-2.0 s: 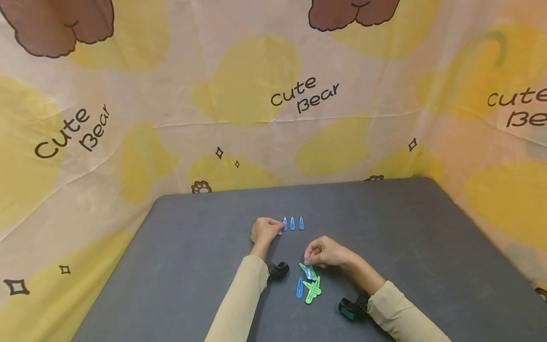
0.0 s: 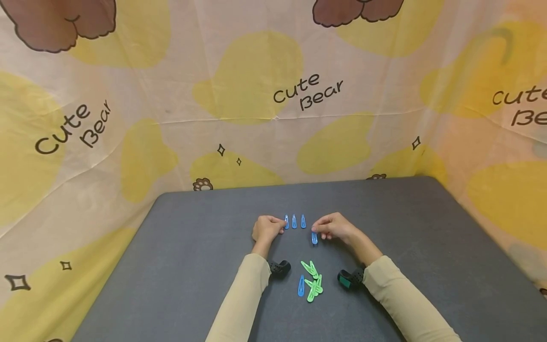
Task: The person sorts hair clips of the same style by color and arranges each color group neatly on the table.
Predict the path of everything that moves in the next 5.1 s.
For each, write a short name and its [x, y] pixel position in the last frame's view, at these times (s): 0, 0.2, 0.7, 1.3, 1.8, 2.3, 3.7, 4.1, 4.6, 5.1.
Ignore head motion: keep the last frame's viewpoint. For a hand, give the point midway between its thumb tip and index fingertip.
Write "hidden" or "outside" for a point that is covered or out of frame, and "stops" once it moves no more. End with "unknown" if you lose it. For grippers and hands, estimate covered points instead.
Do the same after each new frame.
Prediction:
blue snap hair clip: [315, 237] [315, 234] [315, 229] [315, 226] stops
right hand: [310, 231] [310, 228] [311, 222] [311, 220] [311, 218] [310, 220] [309, 219] [309, 219] [310, 220] [307, 234]

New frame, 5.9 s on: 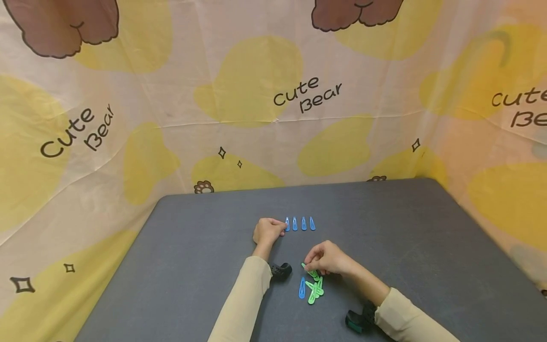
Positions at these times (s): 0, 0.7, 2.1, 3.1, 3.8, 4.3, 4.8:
blue snap hair clip: [302, 289] [301, 291] [310, 274] [315, 255] [320, 236] [321, 226] [321, 223]
right hand: [303, 270] [299, 288] [306, 276] [311, 257] [316, 238] [318, 228] [320, 224]

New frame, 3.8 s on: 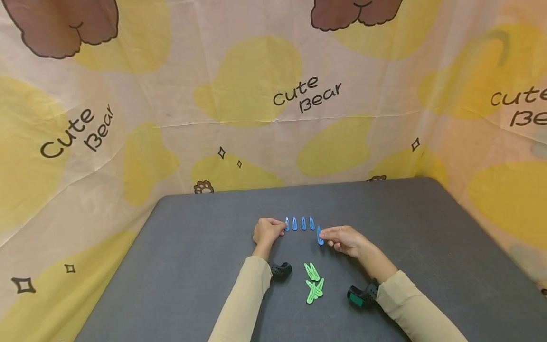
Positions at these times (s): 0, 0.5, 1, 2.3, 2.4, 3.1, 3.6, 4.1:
blue snap hair clip: [320, 236] [321, 226] stops
right hand: [316, 237] [318, 227] [320, 224] [320, 224] [320, 224] [320, 224] [321, 225] [323, 235]

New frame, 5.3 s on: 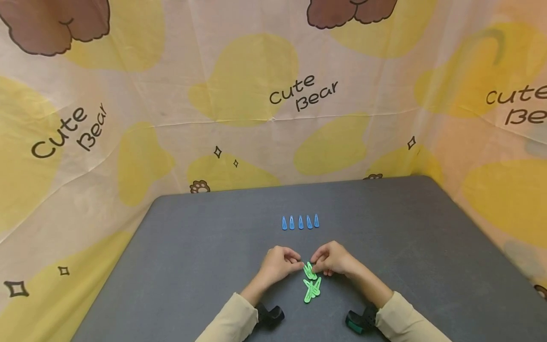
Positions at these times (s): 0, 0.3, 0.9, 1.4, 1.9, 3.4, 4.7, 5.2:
green snap hair clip: [307, 271] [307, 270] [305, 268] [303, 266] [297, 258] [284, 241] stops
green snap hair clip: [311, 270] [311, 270] [310, 269] [310, 269] [311, 269] [311, 270] [309, 267] [304, 254]
left hand: [299, 264] [302, 267] [304, 270] [299, 263] [293, 256] [279, 241] stops

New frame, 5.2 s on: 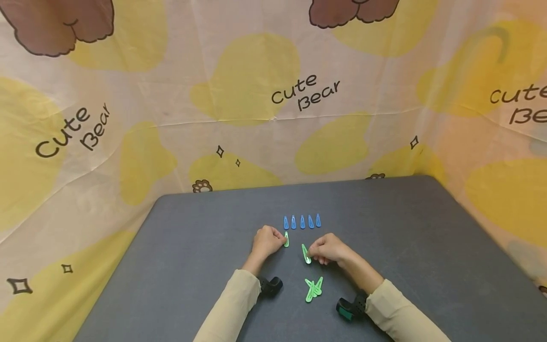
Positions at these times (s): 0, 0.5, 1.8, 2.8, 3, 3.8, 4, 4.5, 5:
green snap hair clip: [306, 254] [301, 246] [295, 239] stops
right hand: [306, 259] [301, 249] [297, 243] [297, 246] [298, 250] [307, 267] [311, 269] [317, 276] [319, 282]

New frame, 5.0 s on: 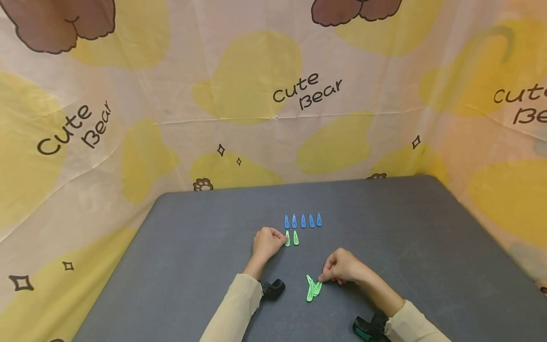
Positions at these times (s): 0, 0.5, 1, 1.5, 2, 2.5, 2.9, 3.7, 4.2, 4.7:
green snap hair clip: [319, 286] [321, 288] [327, 286] [325, 274] [318, 260] [311, 246] [308, 241] stops
right hand: [319, 281] [321, 281] [321, 278] [320, 267] [314, 252] [308, 239] [305, 232] stops

